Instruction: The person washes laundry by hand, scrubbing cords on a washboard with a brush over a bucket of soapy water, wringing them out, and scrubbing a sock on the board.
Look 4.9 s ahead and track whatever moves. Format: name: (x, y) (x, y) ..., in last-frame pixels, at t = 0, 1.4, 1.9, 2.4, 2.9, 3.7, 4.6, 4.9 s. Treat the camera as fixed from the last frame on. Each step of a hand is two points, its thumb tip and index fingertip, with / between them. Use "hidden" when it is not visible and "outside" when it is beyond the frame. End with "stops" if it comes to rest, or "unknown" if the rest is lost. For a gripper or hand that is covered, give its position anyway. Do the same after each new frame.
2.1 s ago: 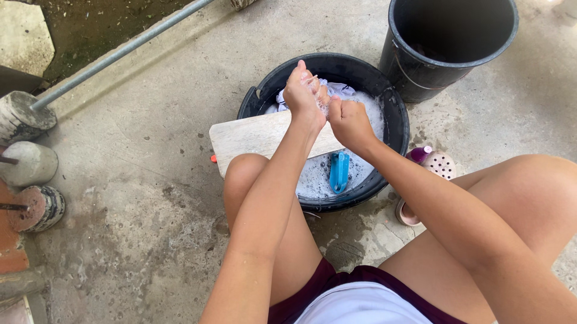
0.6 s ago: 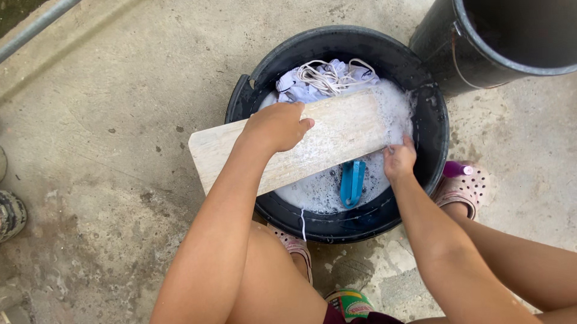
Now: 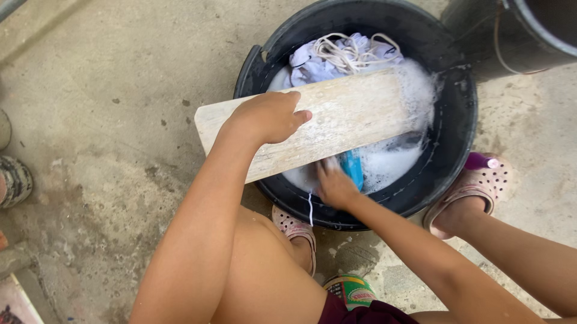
wooden washboard: (305, 126) (298, 146) (301, 150) (296, 156) (297, 159) stops
bunch of white cords: (350, 52) (350, 52) (350, 52) (315, 81) (360, 76) stops
white sock with black logo: hidden (384, 49) (386, 56) (344, 56) (413, 53) (409, 85) (409, 85) hidden
white sock: (314, 65) (314, 65) (314, 65) (314, 65) (314, 65) (312, 80) outside (316, 49)
left hand: (307, 114)/(292, 108) (328, 120)/(315, 101) (315, 106)/(298, 102) (310, 106)/(292, 94) (314, 98)/(294, 94) (305, 89)/(286, 85) (347, 51)/(321, 6) (300, 50)/(289, 44)
right hand: (315, 189)/(316, 159) (345, 115)/(355, 104) (363, 77)/(396, 53) (332, 75)/(340, 68) (397, 61)/(399, 60) (317, 85)/(325, 80) (364, 5)/(350, 8) (369, 61)/(369, 55)

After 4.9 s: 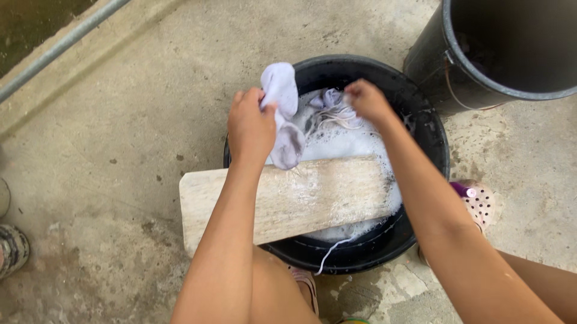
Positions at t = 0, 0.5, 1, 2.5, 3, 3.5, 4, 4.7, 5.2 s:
wooden washboard: (285, 201) (285, 201) (285, 201) (285, 201) (285, 201) (285, 201) (285, 201) (286, 153) (272, 140)
bunch of white cords: (335, 117) (328, 109) (364, 79) (362, 101) (385, 105) (406, 110) hidden hidden hidden
white sock: (282, 112) (287, 95) (303, 93) (278, 124) (285, 171) stops
white sock: (329, 99) (356, 80) (410, 24) (350, 88) (342, 107) (317, 134) (305, 148) hidden hidden
left hand: (275, 104)/(264, 99) (266, 111)/(263, 111) (275, 79)/(272, 64) (264, 91)/(259, 82) (321, 86)/(315, 95) (299, 135)/(288, 129) (283, 135)/(265, 129) (192, 181)/(197, 177) (168, 162)/(175, 158)
right hand: (346, 99)/(347, 92) (347, 110)/(343, 104) (339, 82)/(325, 65) (358, 87)/(349, 76) (367, 59)/(370, 55) (405, 56)/(399, 50) (363, 198)/(390, 187) (358, 134)/(354, 130) (310, 163)/(332, 142)

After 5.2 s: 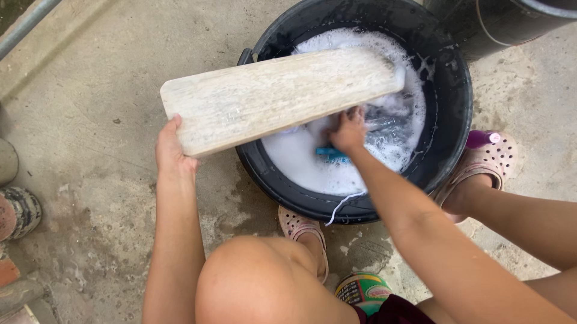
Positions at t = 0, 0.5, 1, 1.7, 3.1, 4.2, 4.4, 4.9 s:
wooden washboard: (283, 96) (282, 107) (287, 132) (300, 140) stops
blue scrub brush: (332, 154) (332, 154) (332, 154) (332, 154) (332, 154) (332, 154) (332, 154) (353, 157)
white sock with black logo: hidden hidden (421, 137) (382, 130) (357, 186) (300, 137) (306, 133) (293, 133)
left hand: (177, 118)/(184, 117) (181, 125)/(189, 124) (213, 170)/(207, 162) (372, 120)/(377, 100) (376, 194)/(374, 176) (249, 111)/(227, 103) (246, 125)/(244, 127) (269, 148)/(264, 136)
right hand: (323, 130)/(346, 107) (386, 157)/(376, 145) (417, 112)/(404, 111) (402, 135)/(387, 96) (382, 132)/(370, 137) (364, 142)/(360, 136) (372, 106)/(366, 106) (354, 165)/(365, 143)

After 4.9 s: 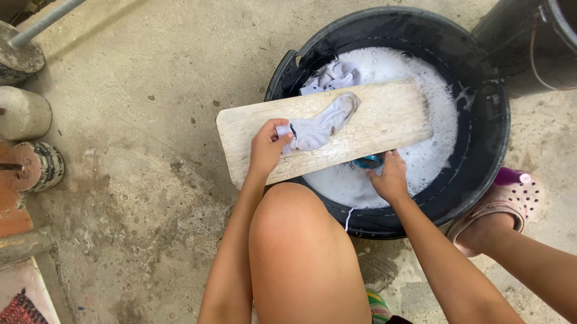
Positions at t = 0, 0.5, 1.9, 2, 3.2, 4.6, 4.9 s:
blue scrub brush: (370, 161) (370, 185) (310, 128) (288, 150) (337, 116) (348, 127) (367, 118)
white sock with black logo: (317, 126) (312, 130) (306, 147) (321, 135) (307, 150) (310, 154) (317, 145)
left hand: (292, 136)/(289, 124) (281, 154)/(276, 135) (283, 163)/(278, 142) (283, 164)/(276, 145) (279, 165)/(277, 145) (329, 171)/(318, 161) (305, 155)/(305, 152)
right hand: (369, 170)/(383, 150) (388, 188)/(376, 180) (304, 138)/(331, 114) (289, 166)/(303, 136) (328, 126)/(349, 109) (354, 121)/(347, 119) (364, 115)/(356, 112)

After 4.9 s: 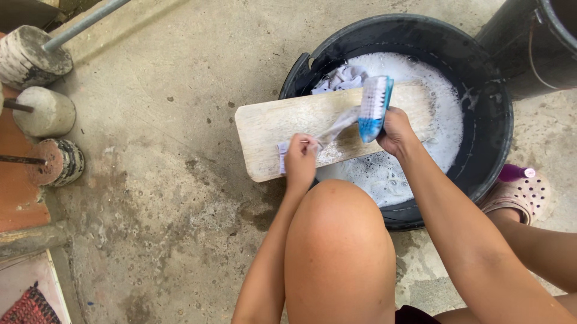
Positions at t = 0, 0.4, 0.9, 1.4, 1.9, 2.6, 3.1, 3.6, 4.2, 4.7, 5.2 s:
blue scrub brush: (375, 108) (388, 107) (379, 167) (359, 119) (342, 114) (354, 92) (320, 129) (324, 134) (315, 144) (343, 120) (351, 104)
white sock with black logo: (326, 135) (331, 129) (322, 135) (320, 138) (316, 142) (322, 136) (325, 134) (324, 135) (331, 129) (317, 138) (321, 133)
left hand: (316, 144)/(315, 141) (299, 128)/(301, 124) (307, 150)/(307, 135) (304, 150)/(298, 131) (307, 151)/(297, 131) (307, 152)/(297, 132) (302, 155)/(296, 131) (305, 152)/(296, 131) stops
right hand: (372, 108)/(364, 105) (385, 107)/(376, 103) (382, 175)/(391, 158) (343, 129)/(366, 106) (325, 125)/(348, 110) (337, 98)/(363, 87) (312, 139)/(332, 117) (314, 146)/(330, 125) (308, 149)/(325, 123) (331, 127)/(352, 107) (337, 108)/(356, 97)

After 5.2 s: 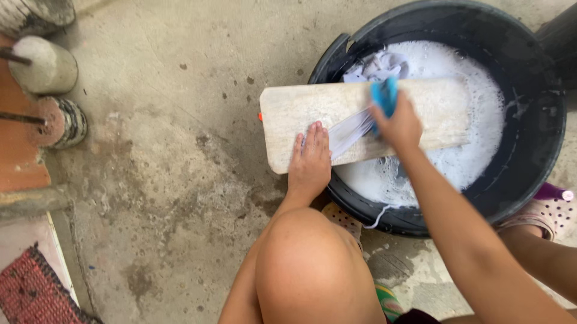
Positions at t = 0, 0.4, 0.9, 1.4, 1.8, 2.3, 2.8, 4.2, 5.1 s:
blue scrub brush: (384, 101) (366, 119) (371, 105) (377, 110) (349, 123) (342, 120) (341, 130) (393, 194) (481, 248)
white sock with black logo: (347, 133) (343, 136) (346, 135) (347, 134) (352, 125) (358, 111) (359, 111) (350, 136) (418, 219)
left hand: (329, 154)/(323, 129) (331, 154)/(323, 128) (330, 153)/(324, 128) (330, 153)/(324, 128) (327, 151)/(323, 126) (324, 147)/(323, 124) (327, 146)/(323, 124) (319, 167)/(312, 158) (460, 176)/(423, 175)
right hand: (368, 105)/(391, 93) (353, 128)/(376, 111) (358, 115)/(382, 97) (365, 119)/(387, 104) (339, 137)/(359, 113) (329, 133)/(349, 107) (330, 139)/(353, 116) (394, 212)/(395, 181) (485, 268)/(447, 209)

